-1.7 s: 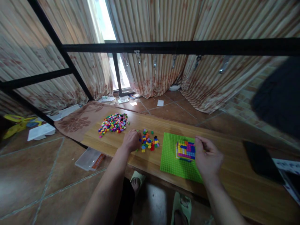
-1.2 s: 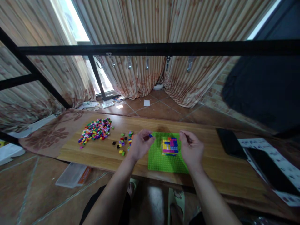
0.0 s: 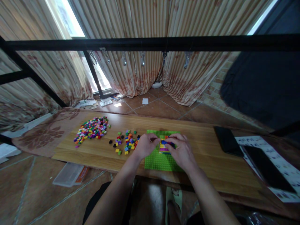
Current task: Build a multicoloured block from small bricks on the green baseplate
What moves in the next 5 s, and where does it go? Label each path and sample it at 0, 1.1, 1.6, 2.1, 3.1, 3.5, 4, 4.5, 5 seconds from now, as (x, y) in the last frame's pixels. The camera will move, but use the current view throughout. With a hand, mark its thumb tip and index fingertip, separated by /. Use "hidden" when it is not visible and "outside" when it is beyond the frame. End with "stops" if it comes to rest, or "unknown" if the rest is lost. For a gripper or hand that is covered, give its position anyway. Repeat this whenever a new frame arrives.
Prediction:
left hand: (160, 139)/(159, 144) (164, 140)/(159, 147) (154, 135)/(151, 143) (135, 140)/(138, 140) (154, 142)/(158, 141) (159, 144)/(163, 143) (160, 144)/(163, 137) (158, 145)/(163, 139) (152, 141)/(157, 136)
right hand: (166, 144)/(164, 142) (165, 139)/(168, 134) (168, 137)/(169, 134) (173, 135)/(172, 133) (174, 134)/(173, 133) (173, 134)/(172, 133) (166, 137)/(169, 133) (161, 140)/(168, 132) (166, 136)/(171, 132)

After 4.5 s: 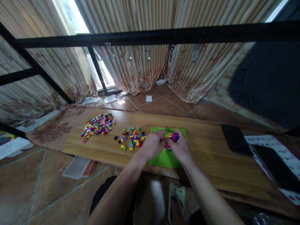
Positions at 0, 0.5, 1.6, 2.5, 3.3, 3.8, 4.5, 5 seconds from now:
light blue brick: hidden hidden hidden hidden (168, 140) (175, 143) (166, 144) (167, 144)
left hand: (163, 142)/(168, 136) (157, 138)/(162, 133) (122, 128)/(125, 124) (121, 129)/(123, 126) (147, 134)/(151, 132) (158, 136)/(161, 133) (166, 141)/(166, 137) (166, 143)/(166, 135)
right hand: (166, 137)/(173, 129) (171, 133)/(176, 129) (166, 140)/(162, 140) (130, 146)/(131, 145) (170, 142)/(168, 141) (178, 144)/(175, 143) (168, 144)/(166, 143) (168, 144)/(165, 143)

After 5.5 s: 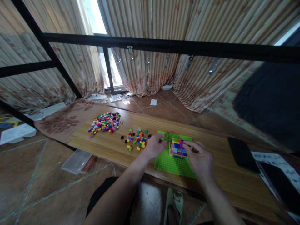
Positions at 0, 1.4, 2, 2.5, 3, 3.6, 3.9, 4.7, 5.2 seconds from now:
left hand: (165, 143)/(166, 138) (170, 147)/(174, 147) (171, 147)/(172, 146) (160, 144)/(165, 141) (147, 134)/(150, 136) (166, 141)/(169, 142) (172, 143)/(172, 143) (174, 143)/(172, 144) (173, 141)/(173, 143)
right hand: (184, 145)/(182, 144) (176, 150)/(174, 151) (175, 149)/(173, 151) (189, 145)/(186, 143) (191, 144)/(188, 143) (192, 143)/(189, 143) (192, 143)/(188, 143) stops

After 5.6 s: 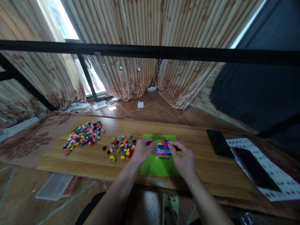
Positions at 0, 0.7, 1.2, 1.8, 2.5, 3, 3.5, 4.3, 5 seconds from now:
left hand: (157, 143)/(157, 146) (159, 144)/(157, 144) (160, 144)/(158, 146) (159, 144)/(158, 146) (158, 144)/(157, 146) (158, 144)/(157, 146) (158, 145)/(157, 147) (147, 138)/(149, 144) (111, 130)/(112, 133)
right hand: (170, 144)/(167, 145) (169, 145)/(165, 144) (170, 145)/(166, 144) (162, 147)/(157, 145) (162, 148)/(157, 145) (162, 148)/(158, 145) (162, 148)/(157, 145) (163, 146)/(159, 142) (129, 156)/(127, 154)

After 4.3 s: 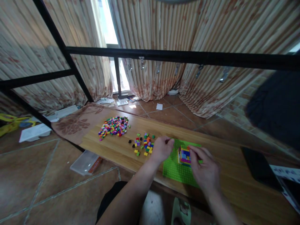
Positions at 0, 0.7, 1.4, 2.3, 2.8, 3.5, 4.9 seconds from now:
small yellow brick: hidden hidden hidden (186, 152) (194, 157) (188, 152) hidden
left hand: (173, 140)/(174, 146) (143, 125)/(141, 128) (153, 128)/(150, 130) (189, 151)/(186, 147) (181, 146)/(180, 145) (185, 152)/(182, 145) (190, 157)/(189, 147)
right hand: (192, 151)/(186, 147) (151, 153)/(149, 151) (154, 149)/(152, 149) (184, 155)/(184, 151) (196, 158)/(192, 156) (190, 158)/(189, 153) (193, 161)/(186, 161)

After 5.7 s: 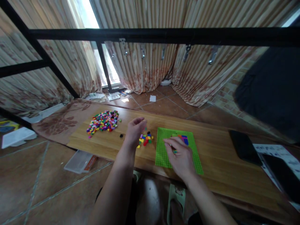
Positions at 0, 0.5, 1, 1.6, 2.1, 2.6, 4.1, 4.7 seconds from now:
small yellow brick: hidden hidden hidden (177, 137) (185, 141) (178, 140) hidden hidden
left hand: (149, 120)/(146, 119) (136, 120)/(134, 119) (144, 124)/(143, 123) (178, 137)/(177, 136) (178, 134)/(176, 133) (177, 141)/(175, 135) unknown
right hand: (167, 144)/(162, 142) (137, 149)/(134, 148) (146, 141)/(141, 140) (178, 140)/(173, 134) (188, 144)/(185, 142) (181, 146)/(178, 145) (186, 145)/(184, 143) (163, 143)/(159, 141)

